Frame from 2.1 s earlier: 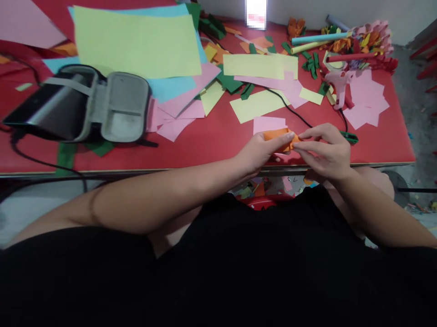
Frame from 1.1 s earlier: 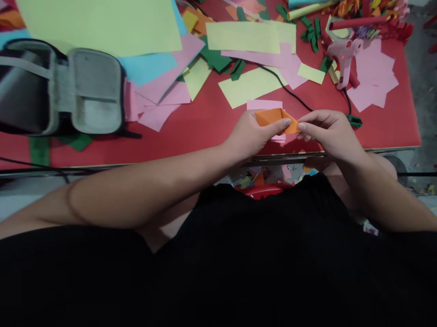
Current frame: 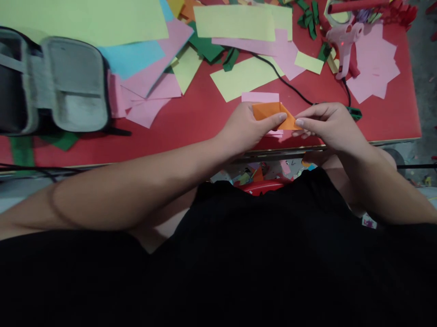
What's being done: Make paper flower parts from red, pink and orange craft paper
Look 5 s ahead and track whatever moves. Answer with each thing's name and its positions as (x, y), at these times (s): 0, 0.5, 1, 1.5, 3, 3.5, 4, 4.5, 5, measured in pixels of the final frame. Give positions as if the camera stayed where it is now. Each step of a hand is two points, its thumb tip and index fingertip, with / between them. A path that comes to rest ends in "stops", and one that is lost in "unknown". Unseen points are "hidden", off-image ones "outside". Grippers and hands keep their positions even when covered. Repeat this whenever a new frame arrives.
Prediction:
folded orange paper: (275, 114) (276, 114) (274, 114) (275, 112) (274, 115) (279, 127) (279, 138) (297, 129) (297, 115)
green utility knife: (354, 114) (354, 114) (354, 114) (354, 114) (354, 114) (354, 114) (354, 114) (335, 112) (340, 113)
left hand: (291, 113)/(275, 125) (288, 114)/(275, 125) (287, 115)/(272, 124) (285, 116)/(278, 126) (291, 124)/(285, 130) (285, 110)/(282, 123) (286, 127)/(279, 138) (283, 143)/(293, 131) (282, 155)/(294, 130)
right hand: (287, 123)/(294, 123) (289, 125)/(293, 124) (290, 128)/(291, 121) (290, 129)/(291, 118) (281, 130)/(289, 135) (284, 131)/(291, 137) (287, 129)/(290, 128) (315, 107)/(319, 95) (336, 120)/(340, 113)

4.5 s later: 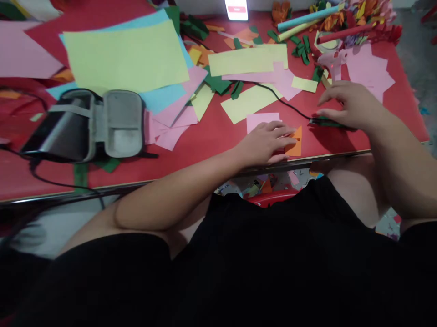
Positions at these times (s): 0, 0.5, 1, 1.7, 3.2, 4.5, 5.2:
folded orange paper: (295, 143) (294, 131) (294, 131) (294, 131) (294, 131) (283, 136) (275, 120)
green utility knife: (333, 124) (338, 124) (323, 131) (315, 131) (346, 120) stops
left hand: (286, 155)/(295, 144) (285, 166)/(295, 143) (285, 170)/(295, 143) (283, 169)/(296, 143) (282, 169)/(297, 146) (282, 142)/(284, 134) (282, 116)/(278, 121)
right hand: (313, 120)/(316, 110) (335, 131)/(339, 123) (324, 135)/(321, 130) (318, 136)/(315, 132) (316, 148)/(312, 137) (287, 140)/(284, 136) (271, 116)/(280, 114)

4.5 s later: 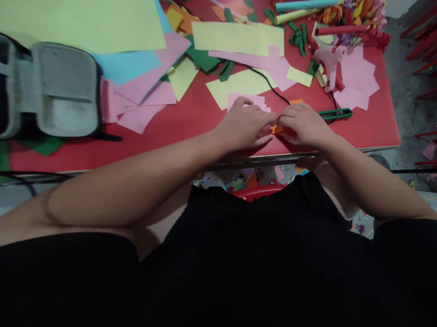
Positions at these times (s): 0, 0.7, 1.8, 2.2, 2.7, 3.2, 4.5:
folded orange paper: (276, 129) (271, 109) (270, 148) (277, 149) (284, 157) (281, 152) (273, 153)
left hand: (273, 135)/(275, 127) (276, 107)/(271, 111) (274, 154)/(273, 115) (276, 141)/(263, 131) (278, 142)/(271, 136) (273, 141)/(268, 142) (264, 137)/(263, 145)
right hand: (279, 133)/(275, 130) (264, 106)/(274, 104) (266, 140)/(281, 134) (268, 140)/(280, 132) (268, 138)/(277, 134) (265, 144)/(269, 133) (263, 142)/(269, 141)

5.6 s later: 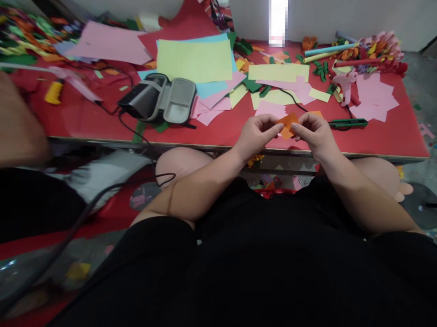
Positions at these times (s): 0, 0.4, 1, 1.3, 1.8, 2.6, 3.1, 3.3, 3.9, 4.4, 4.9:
folded orange paper: (288, 124) (288, 128) (287, 127) (281, 129) (283, 129) (287, 129) (288, 130) (288, 130) (285, 129) (281, 138) (284, 133)
left hand: (290, 126)/(282, 129) (287, 137)/(291, 123) (290, 131)/(282, 132) (290, 132)/(279, 120) (294, 132)/(283, 129) (292, 132)/(285, 131) (291, 131)/(285, 131) (290, 130)/(284, 129) (284, 135)/(284, 126) (279, 149)/(285, 135) (284, 139)/(283, 137)
right hand: (287, 124)/(296, 128) (287, 130)/(296, 127) (285, 129)/(289, 129) (285, 126)/(290, 130) (285, 133)/(288, 132) (285, 133)/(289, 131) (282, 134)/(289, 132) (280, 136)/(289, 132) (282, 135)/(289, 129) (279, 146)/(287, 137) (283, 137)/(289, 133)

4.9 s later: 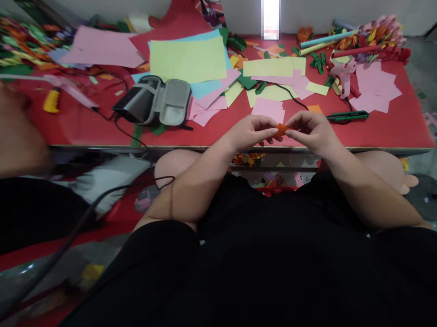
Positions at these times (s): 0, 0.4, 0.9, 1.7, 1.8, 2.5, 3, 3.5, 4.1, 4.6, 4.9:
left hand: (282, 136)/(281, 134) (288, 130)/(282, 134) (293, 148)/(289, 121) (292, 128)/(277, 133) (291, 128)/(277, 133) (292, 131)/(279, 134) (292, 131)/(280, 134) (289, 133)/(277, 132) (284, 136)/(280, 139) stops
right hand: (280, 134)/(286, 129) (280, 131)/(289, 122) (285, 129)/(295, 126) (280, 131)/(286, 131) (281, 129)/(286, 131) (282, 128)/(286, 130) (283, 127)/(286, 129) (283, 127)/(285, 129) (279, 134)/(286, 133) (280, 136)/(288, 128) (282, 134)/(288, 126)

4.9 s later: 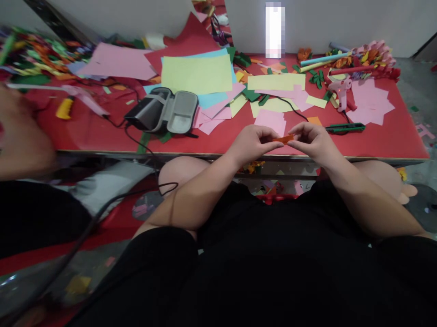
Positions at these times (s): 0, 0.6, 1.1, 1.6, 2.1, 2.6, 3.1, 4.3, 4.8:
left hand: (285, 146)/(280, 146) (286, 146)/(286, 142) (289, 150)/(285, 143) (288, 139)/(282, 142) (290, 141)/(284, 143) (292, 157)/(293, 133) (290, 138)/(286, 139) (294, 141)/(284, 141) (291, 141)/(282, 143)
right hand: (283, 144)/(289, 136) (283, 142)/(290, 139) (283, 143)/(290, 137) (290, 141)/(293, 124) (285, 140)/(292, 136) (288, 142)/(293, 132) (284, 141)/(289, 136) stops

